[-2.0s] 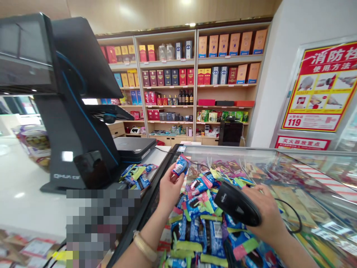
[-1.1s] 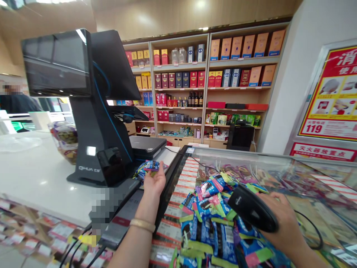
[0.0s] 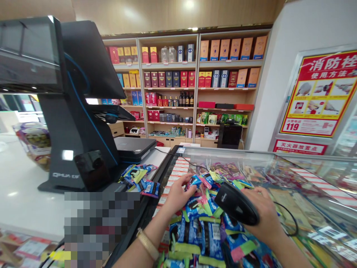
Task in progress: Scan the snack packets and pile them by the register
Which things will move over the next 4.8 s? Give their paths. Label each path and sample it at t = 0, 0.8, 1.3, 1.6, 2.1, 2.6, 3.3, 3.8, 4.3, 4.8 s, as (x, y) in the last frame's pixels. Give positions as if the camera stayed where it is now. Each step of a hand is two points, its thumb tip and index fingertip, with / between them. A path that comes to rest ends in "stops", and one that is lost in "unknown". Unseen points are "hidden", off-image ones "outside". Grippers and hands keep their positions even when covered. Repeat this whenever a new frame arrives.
blue and pink snack packet: (195, 182) (186, 176) (184, 174) (149, 167) (143, 170) hidden hidden hidden hidden hidden
blue and pink snack packet: hidden hidden hidden hidden (178, 203) (178, 203) (175, 181) (191, 178) (193, 180) (138, 167)
left hand: (196, 187)/(194, 175) (182, 174)/(186, 169) (180, 171)/(185, 173) (146, 167)/(150, 166) (139, 173)/(146, 165) (182, 191)/(179, 184) (180, 186)/(179, 182) (193, 184)/(191, 173) (195, 187)/(192, 175) (147, 166)/(140, 166)
right hand: (242, 208)/(235, 200) (236, 211)/(233, 207) (238, 212)/(232, 206) (240, 211)/(234, 204) (243, 212)/(235, 202) (241, 210)/(234, 203) (241, 210)/(234, 203) (241, 209)/(235, 203) (241, 209)/(239, 208) (242, 210)/(235, 200)

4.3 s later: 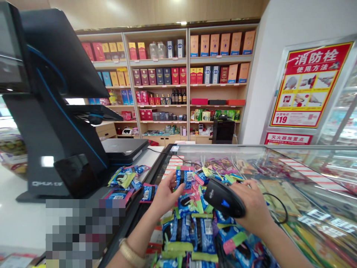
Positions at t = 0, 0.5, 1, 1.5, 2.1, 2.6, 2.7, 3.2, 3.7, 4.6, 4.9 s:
black barcode scanner: (224, 199) (228, 200) (231, 198) (230, 196) (230, 197) (223, 212) (221, 213) (222, 211) (228, 206) (230, 200) (229, 200)
blue and pink snack packet: (185, 179) (127, 169) (108, 188) (108, 188) (108, 188) (108, 188) (108, 188) (108, 188) (108, 188) hidden hidden
blue and pink snack packet: hidden hidden hidden (186, 190) (168, 176) (166, 185) (168, 185) (172, 185) (127, 166) hidden hidden
left hand: (186, 185)/(184, 173) (137, 167)/(130, 168) (152, 167)/(149, 165) (184, 194)/(177, 199) (162, 171)/(162, 176) (175, 184)/(173, 175) (177, 183)/(174, 177) (176, 180)/(176, 179) (133, 169)/(128, 168) (190, 212)/(194, 196) (184, 190)/(184, 196)
right hand: (232, 203)/(230, 202) (233, 203)/(227, 195) (235, 201)/(230, 193) (235, 199)/(230, 193) (235, 200)/(230, 193) (226, 210)/(221, 205) (224, 211)/(219, 205) (225, 211)/(221, 206) (231, 209)/(226, 202) (233, 203)/(227, 195) (232, 203)/(227, 196)

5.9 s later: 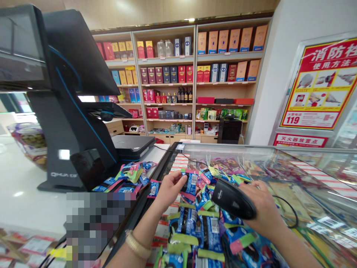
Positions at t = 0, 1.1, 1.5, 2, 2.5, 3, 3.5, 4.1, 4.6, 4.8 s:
blue and pink snack packet: hidden (189, 193) (191, 189) (188, 177) (186, 173) (190, 177) (172, 162) hidden hidden hidden
left hand: (189, 176)/(188, 182) (151, 162)/(148, 160) (194, 202)/(189, 185) (190, 181)/(188, 173) (181, 174)/(190, 173) (186, 176)/(193, 175) (168, 166)/(175, 162) (145, 161)/(146, 158) (190, 195)/(197, 178) (188, 197)/(195, 183)
right hand: (241, 205)/(237, 204) (244, 205)/(238, 195) (244, 203)/(237, 194) (243, 202)/(237, 195) (241, 202)/(237, 198) (243, 204)/(237, 198) (243, 203)/(236, 195) stops

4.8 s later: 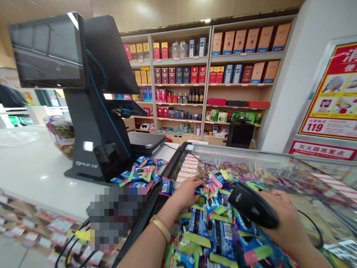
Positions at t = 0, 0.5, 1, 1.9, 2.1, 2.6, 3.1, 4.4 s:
black barcode scanner: (253, 205) (252, 205) (248, 204) (250, 205) (251, 205) (253, 206) (253, 203) (245, 211)
blue and pink snack packet: (202, 190) (196, 173) (204, 179) (179, 161) (155, 159) (131, 163) hidden hidden
blue and green snack packet: hidden hidden hidden hidden (198, 226) (198, 226) (198, 226) (195, 188)
left hand: (198, 197)/(205, 184) (193, 171)/(198, 174) (201, 176)/(207, 181) (175, 161)/(182, 160) (157, 159)/(157, 154) (139, 161)/(142, 154) (180, 163)/(178, 161) (191, 171)/(188, 179)
right hand: (257, 210)/(251, 201) (258, 209)/(250, 201) (257, 210)/(251, 204) (257, 210)/(249, 201) (256, 210)/(249, 201) (258, 210)/(250, 201) (258, 208)/(253, 200) (250, 214)/(248, 211)

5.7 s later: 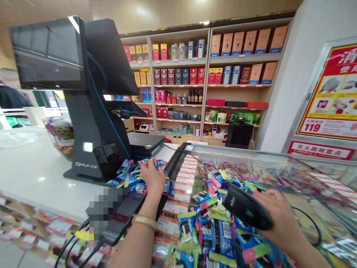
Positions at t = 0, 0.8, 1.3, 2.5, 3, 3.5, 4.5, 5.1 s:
black barcode scanner: (248, 208) (249, 201) (248, 201) (242, 210) (247, 207) (250, 206) (253, 198) (246, 217)
blue and pink snack packet: (203, 199) (205, 199) (199, 179) (196, 179) (166, 165) (161, 164) hidden hidden
blue and green snack packet: hidden hidden (188, 229) (188, 229) (188, 229) (188, 229) (198, 187) (187, 185)
left hand: (158, 167)/(156, 160) (196, 204)/(212, 192) (202, 182)/(200, 178) (200, 190)/(196, 169) (172, 169)/(165, 160) (169, 164)/(158, 154) (196, 178)/(191, 182) (190, 173)/(189, 172)
right hand: (255, 213)/(246, 204) (258, 207)/(250, 201) (257, 207)/(249, 200) (246, 212)/(246, 212) (255, 213)/(246, 205) (255, 210)/(248, 202) (256, 204)/(253, 199) (247, 217)/(243, 211)

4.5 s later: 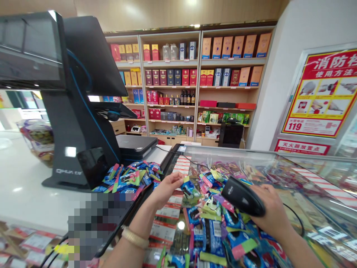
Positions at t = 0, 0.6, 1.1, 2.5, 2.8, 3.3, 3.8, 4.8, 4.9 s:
black barcode scanner: (243, 197) (235, 216) (230, 217) (246, 195) (246, 194) (243, 193) (242, 192) (234, 204) (236, 202)
blue and green snack packet: (189, 189) (178, 187) (184, 188) hidden hidden hidden hidden hidden hidden
blue and pink snack packet: (176, 261) (176, 261) (176, 261) (176, 261) (176, 261) (172, 265) (191, 174) (189, 179) (183, 171)
left hand: (187, 180)/(183, 184) (182, 175)/(181, 174) (188, 175)/(184, 177) (159, 166)/(160, 160) (192, 265)/(189, 240) outside/(181, 264) (189, 168)/(197, 173) (187, 172)/(190, 171) (183, 172)/(183, 165)
right hand: (245, 202)/(243, 197) (237, 215)/(233, 210) (234, 219)/(231, 215) (248, 200)/(245, 194) (248, 199)/(245, 193) (247, 198)/(244, 191) (246, 199)/(244, 194) (242, 209)/(238, 207) (244, 207)/(240, 205)

